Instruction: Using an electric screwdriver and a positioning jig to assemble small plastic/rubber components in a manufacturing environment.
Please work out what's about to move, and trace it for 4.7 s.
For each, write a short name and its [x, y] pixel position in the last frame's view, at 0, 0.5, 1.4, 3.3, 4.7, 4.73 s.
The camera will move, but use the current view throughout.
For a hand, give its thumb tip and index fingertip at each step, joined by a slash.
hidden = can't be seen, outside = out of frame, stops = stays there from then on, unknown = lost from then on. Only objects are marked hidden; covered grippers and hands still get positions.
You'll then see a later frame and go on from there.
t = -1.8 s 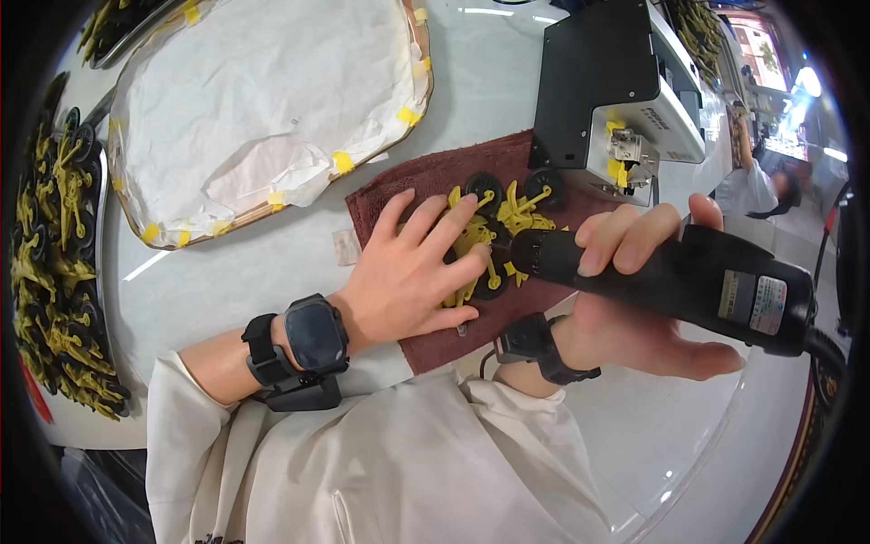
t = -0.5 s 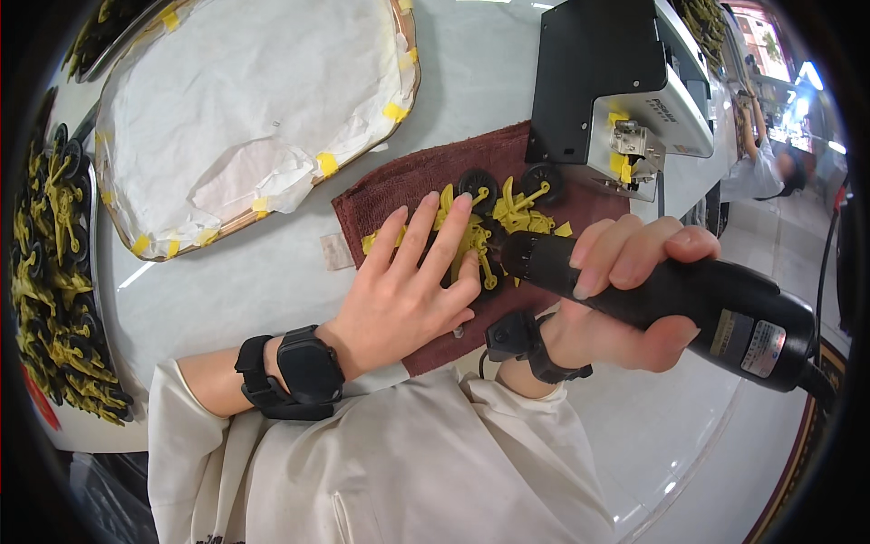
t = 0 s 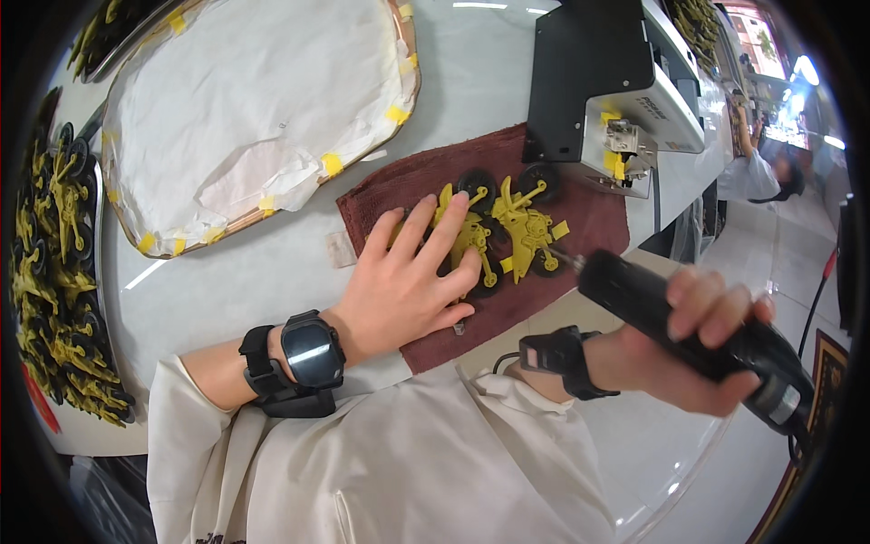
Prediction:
black electric screwdriver: [687, 330] [749, 213] [643, 318] [665, 345] [750, 204] [750, 209]
left hand: [462, 306]/[466, 260] [460, 309]/[469, 260] [470, 305]/[461, 306] [457, 318]/[477, 259] [455, 308]/[469, 259] [454, 307]/[467, 257]
right hand: [743, 402]/[765, 303] [790, 189]/[782, 173] [736, 357]/[732, 270] [705, 421]/[741, 281] [790, 183]/[776, 154] [792, 197]/[776, 161]

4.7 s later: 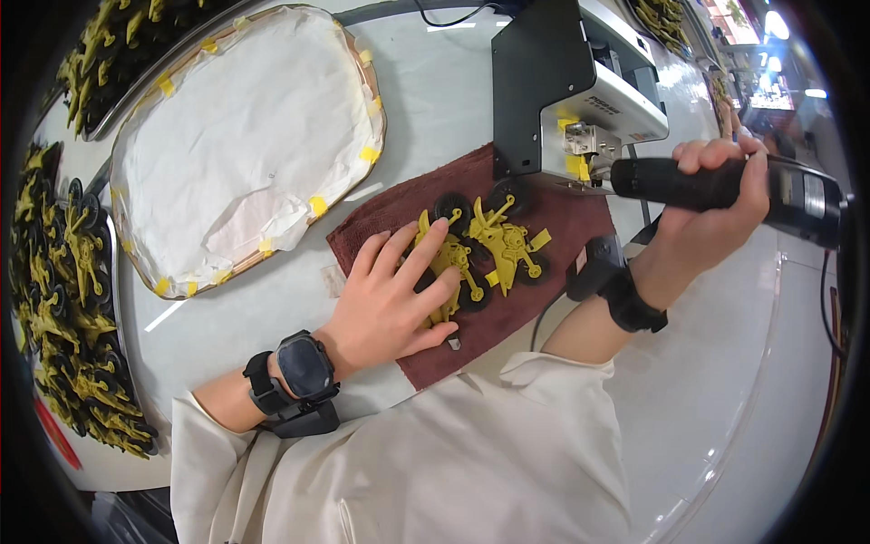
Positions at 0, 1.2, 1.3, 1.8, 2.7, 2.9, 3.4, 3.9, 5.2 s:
black electric screwdriver: [720, 185] [630, 189] [652, 234] [695, 220] [622, 339] [625, 339] [624, 338] [650, 380] [676, 352]
left hand: [449, 324]/[455, 276] [452, 324]/[455, 271] [453, 324]/[453, 272] [450, 323]/[448, 271] [447, 319]/[440, 307] [449, 318]/[447, 304] [449, 320]/[437, 307] [457, 338]/[472, 283] [499, 298]/[520, 238]
right hand: [760, 162]/[741, 130] [624, 197]/[597, 130] [700, 281]/[683, 178] [724, 198]/[704, 162] [707, 375]/[698, 285] [708, 373]/[698, 286] [707, 373]/[695, 284] [704, 431]/[716, 332] [713, 371]/[716, 309]

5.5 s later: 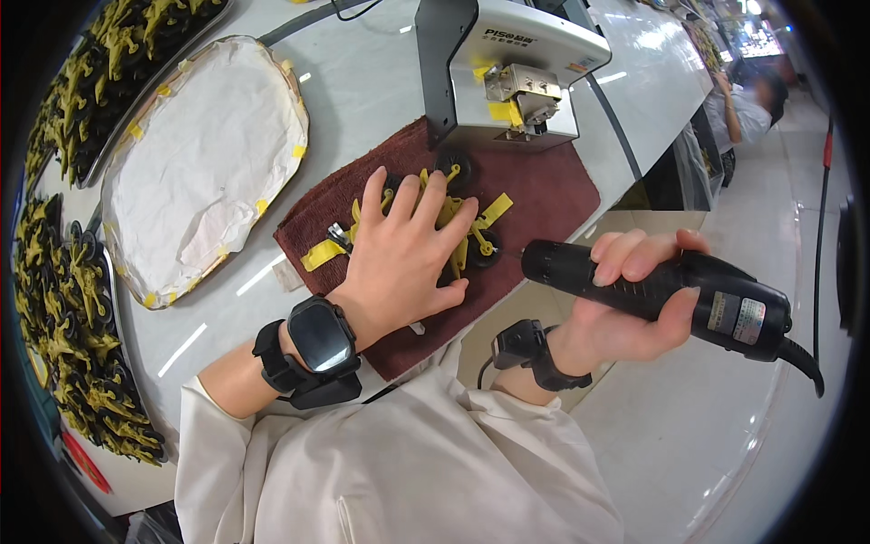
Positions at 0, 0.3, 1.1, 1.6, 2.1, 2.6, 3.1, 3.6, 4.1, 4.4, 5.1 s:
black electric screwdriver: [655, 290] [641, 272] [628, 250] [669, 97] [606, 311] [617, 310] [626, 315] [634, 316] [623, 318] [630, 321] [631, 314]
left hand: [454, 276]/[474, 204] [454, 276]/[473, 203] [455, 278]/[472, 202] [457, 278]/[470, 204] [454, 276]/[472, 202] [476, 281]/[473, 202] [471, 275]/[473, 201] [472, 273]/[472, 202] [471, 268]/[471, 202] [463, 265]/[471, 201] unknown
right hand: [701, 308]/[690, 220] [660, 280]/[659, 200] [642, 293]/[648, 190] [709, 50]/[671, 25] [596, 388]/[649, 248] [675, 365]/[681, 263] [690, 361]/[691, 275] [702, 357]/[701, 270] [681, 370]/[684, 275] [685, 377]/[692, 282] [693, 357]/[694, 268]

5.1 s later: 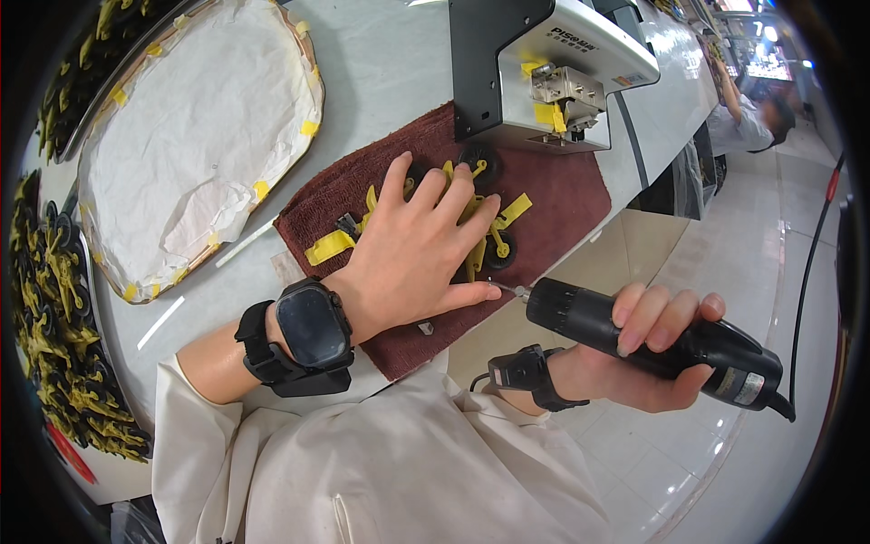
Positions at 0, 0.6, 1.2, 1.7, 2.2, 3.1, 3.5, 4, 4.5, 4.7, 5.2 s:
black electric screwdriver: [652, 340] [660, 316] [670, 327] [667, 342] [664, 353] [628, 340] [606, 362] [734, 141] [692, 265] [681, 238] [667, 214]
right hand: [704, 386]/[714, 304] [729, 352]/[730, 284] [742, 366]/[746, 298] [737, 387]/[745, 319] [728, 401]/[741, 319] [598, 346]/[652, 270] [548, 376]/[611, 291] [768, 100]/[753, 78] [724, 266]/[720, 179] [692, 230]/[693, 159] [665, 204]/[672, 154]

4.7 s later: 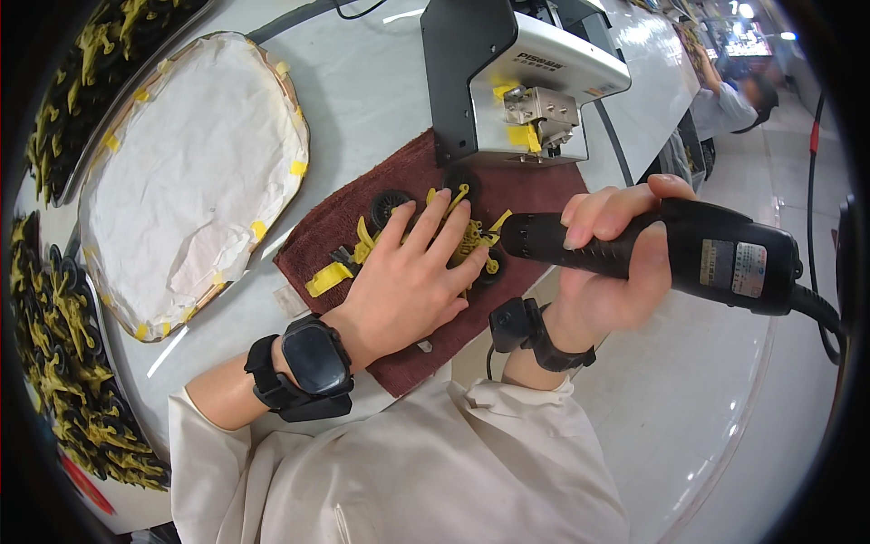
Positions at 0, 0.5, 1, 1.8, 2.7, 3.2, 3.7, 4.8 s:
black electric screwdriver: [655, 249] [641, 228] [707, 246] [651, 267] [718, 178] [711, 213] [682, 207] [657, 204]
right hand: [664, 243]/[666, 169] [637, 221]/[645, 167] [759, 251]/[740, 178] [644, 304]/[666, 166] [793, 169]/[767, 117] [773, 195]/[756, 139] [700, 186]/[692, 124] [668, 181]/[670, 122]

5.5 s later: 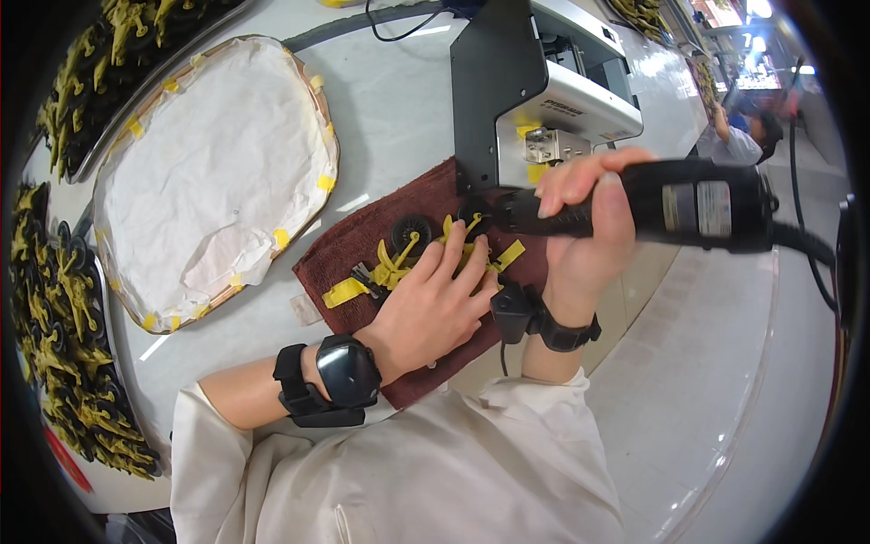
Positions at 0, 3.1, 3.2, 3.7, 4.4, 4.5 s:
metal tray piled with toy motorcycles: [65, 344] [65, 344] [65, 344] [100, 353] [113, 405] [109, 419]
left hand: [472, 320]/[490, 277] [175, 515]/[162, 509] [162, 499]/[152, 480] [148, 473]/[145, 445] [191, 518]/[174, 480] [203, 528]/[178, 485]

